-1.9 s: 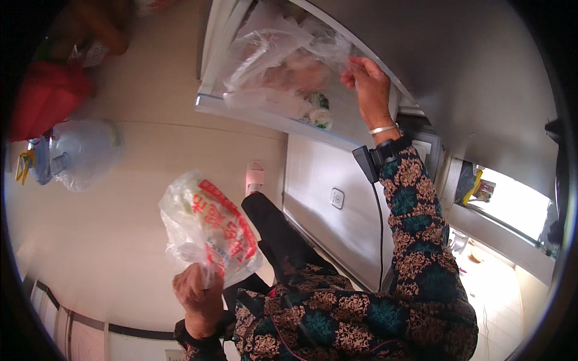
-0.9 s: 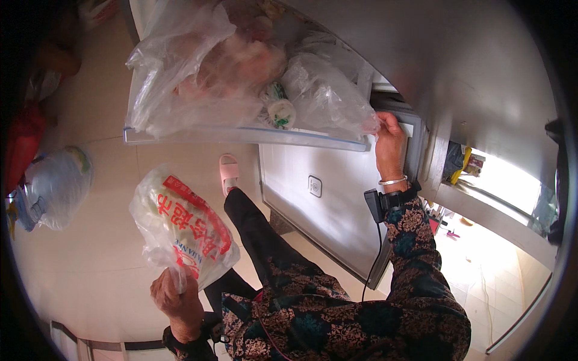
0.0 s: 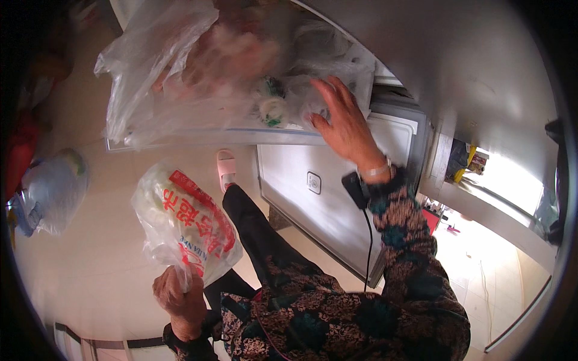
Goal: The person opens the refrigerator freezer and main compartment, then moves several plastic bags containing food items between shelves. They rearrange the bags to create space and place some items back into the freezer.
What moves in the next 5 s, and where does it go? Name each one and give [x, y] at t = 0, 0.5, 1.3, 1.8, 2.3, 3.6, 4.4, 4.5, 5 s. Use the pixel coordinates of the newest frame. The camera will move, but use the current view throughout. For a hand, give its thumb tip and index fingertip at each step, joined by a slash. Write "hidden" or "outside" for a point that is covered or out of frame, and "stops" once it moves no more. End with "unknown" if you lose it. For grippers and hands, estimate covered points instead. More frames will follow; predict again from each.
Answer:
white bag of food with red print: [186, 224] [186, 227] [181, 232] [180, 226] [185, 222] [186, 222] [193, 225] [195, 227] [181, 203]
clear bag of food with green print: hidden hidden hidden hidden hidden [166, 118] [166, 118] [162, 121] [203, 129]
crumpled clear plastic bag: [327, 90] [338, 99] [398, 58] stops
clear freezer drawer with food icons: [239, 101] [239, 101] [236, 102] [243, 44] [288, 6] stops
clear freezer drawer with white sides: hidden hidden hidden hidden hidden [224, 103] [177, 121] stops
left hand: [189, 275]/[185, 261] [187, 273]/[180, 262] [200, 273]/[192, 285] [213, 273]/[203, 285] [213, 268]/[204, 276] [197, 261]/[189, 268] [213, 258]/[200, 268] [209, 256]/[202, 264] [204, 228]/[198, 237]
right hand: [315, 117]/[315, 87] [361, 102]/[354, 94] [317, 151]/[300, 147] [349, 58]/[336, 43] [292, 66]/[284, 62] [264, 140]/[244, 138] [156, 175]/[114, 145] [165, 176]/[121, 142] [230, 152]/[215, 137]

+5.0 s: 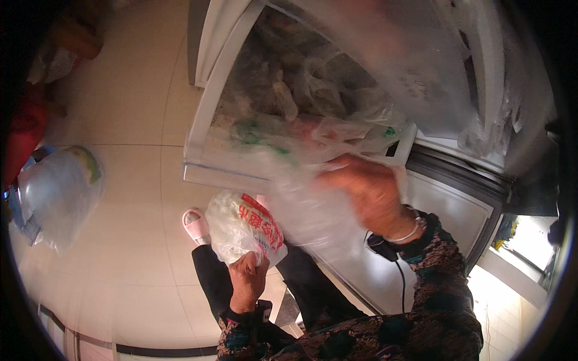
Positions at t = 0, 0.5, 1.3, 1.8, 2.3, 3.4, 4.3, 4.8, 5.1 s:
white bag of food with red print: [244, 227] [243, 223] [251, 215] [244, 208] [247, 201] [249, 206] [253, 212] hidden hidden
clear bag of food with green print: [268, 153] [345, 141] [341, 112] [318, 98] [340, 121] [256, 140] [229, 126] stops
translucent bag with a round piece of pink meat: [325, 137] [325, 137] [325, 137] [325, 137] [325, 137] [325, 137] [315, 154] [313, 147] [313, 147]
left hand: [264, 255]/[256, 263] [261, 231]/[253, 237] [265, 217]/[258, 223] [261, 217]/[251, 222] [262, 211]/[254, 216] [266, 211]/[259, 215] [267, 212]/[259, 218] [265, 207]/[260, 210] [262, 204]/[257, 203]
right hand: [334, 200]/[320, 182] [411, 141]/[398, 130] [427, 160]/[427, 147] [315, 119]/[305, 81] [357, 129]/[356, 90] [275, 134]/[270, 132] [365, 156]/[361, 145] [312, 120]/[308, 87] [354, 118]/[360, 105]

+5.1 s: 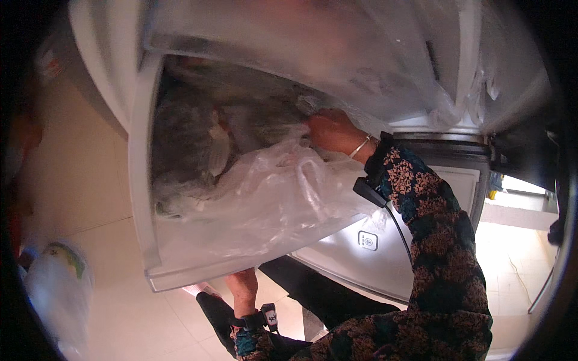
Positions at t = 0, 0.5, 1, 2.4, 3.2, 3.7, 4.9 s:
translucent bag with a round piece of pink meat: [280, 185] [280, 185] [280, 185] [267, 197] [267, 191] [270, 195] [282, 187]
clear bag of dark green food: [280, 120] [307, 121] [320, 120] [308, 123] [299, 122] [312, 132] [312, 132]
left hand: [247, 257]/[242, 258] [247, 256]/[242, 251] [249, 252]/[244, 247] [252, 256]/[245, 249] stops
right hand: [308, 136]/[309, 120] [347, 134]/[339, 126] [358, 119]/[351, 113] [281, 213]/[269, 199] [304, 156]/[290, 141] [331, 179]/[316, 176] [374, 138]/[370, 137]

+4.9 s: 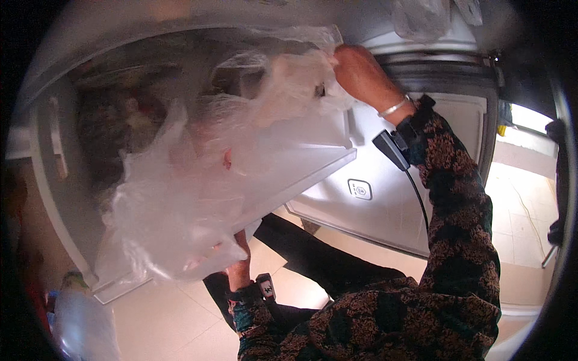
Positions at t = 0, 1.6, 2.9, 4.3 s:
clear bag of food with green print: [108, 206] [108, 206] hidden [156, 183]
translucent bag with a round piece of pink meat: [230, 153] [221, 124] [214, 132] [234, 77]
left hand: [235, 225]/[231, 225] [250, 238]/[241, 227] [240, 228]/[235, 232] [244, 222]/[238, 231]
right hand: [338, 69]/[334, 69] [227, 104]/[240, 91] [297, 91]/[289, 85] [186, 187]/[159, 169]

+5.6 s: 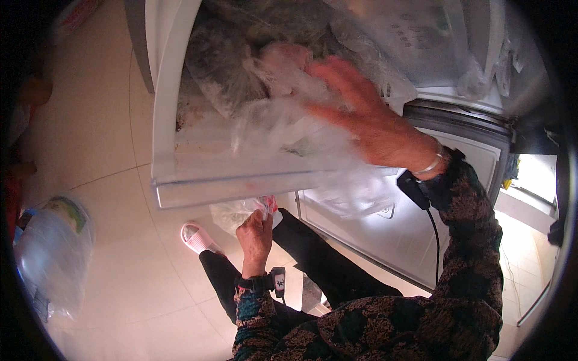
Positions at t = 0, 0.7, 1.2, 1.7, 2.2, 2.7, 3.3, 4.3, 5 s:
white bag of food with red print: [242, 211] [241, 208] [252, 213] [279, 210] [349, 181] [337, 58] [296, 78] [298, 87] [286, 79]
clear bag of food with green print: [294, 137] [352, 99] [357, 123] [360, 133] [353, 107] [344, 113] [359, 120] [218, 215] [227, 207]
left hand: [269, 215]/[261, 222] [256, 228]/[252, 232] [253, 242]/[251, 248] [262, 244]/[267, 248] [316, 210]/[308, 197] [330, 19]/[321, 29] [347, 108]/[339, 100] [217, 234]/[211, 225] [227, 219]/[225, 215]
right hand: [349, 133]/[311, 112] [407, 90]/[391, 78] [401, 112]/[382, 98] [410, 115]/[390, 102] [390, 109]/[384, 99] [379, 117]/[376, 106] [378, 113]/[370, 106] [315, 88]/[323, 56] [315, 100]/[318, 76]

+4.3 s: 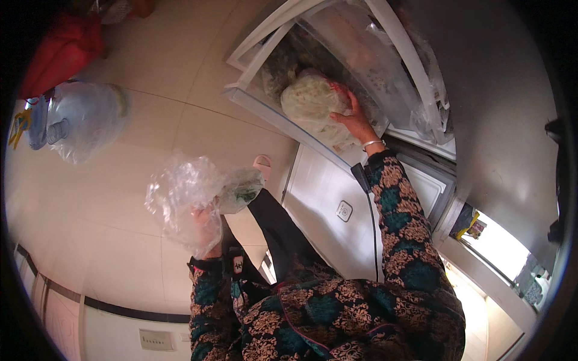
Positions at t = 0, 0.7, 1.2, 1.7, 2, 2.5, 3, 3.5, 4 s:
white bag of food with red print: [316, 108] [307, 100] [339, 114] stops
clear bag of food with green print: [217, 194] [229, 188] [244, 171] [286, 164] [288, 163] [268, 219] [265, 221] [228, 242] [229, 174]
left hand: [213, 207]/[211, 199] [226, 197]/[225, 194] [228, 193]/[223, 174] [167, 268]/[158, 192] [260, 240]/[222, 175] [155, 270]/[160, 229] [276, 293]/[260, 281] [273, 252]/[233, 217] [246, 267]/[234, 246]
right hand: [329, 113]/[344, 88] [324, 123]/[333, 105] [283, 176]/[277, 139] [284, 160]/[265, 149] [278, 161]/[263, 158] [271, 190]/[258, 176] [268, 207]/[251, 190] [259, 183]/[236, 192] [277, 152]/[255, 148]

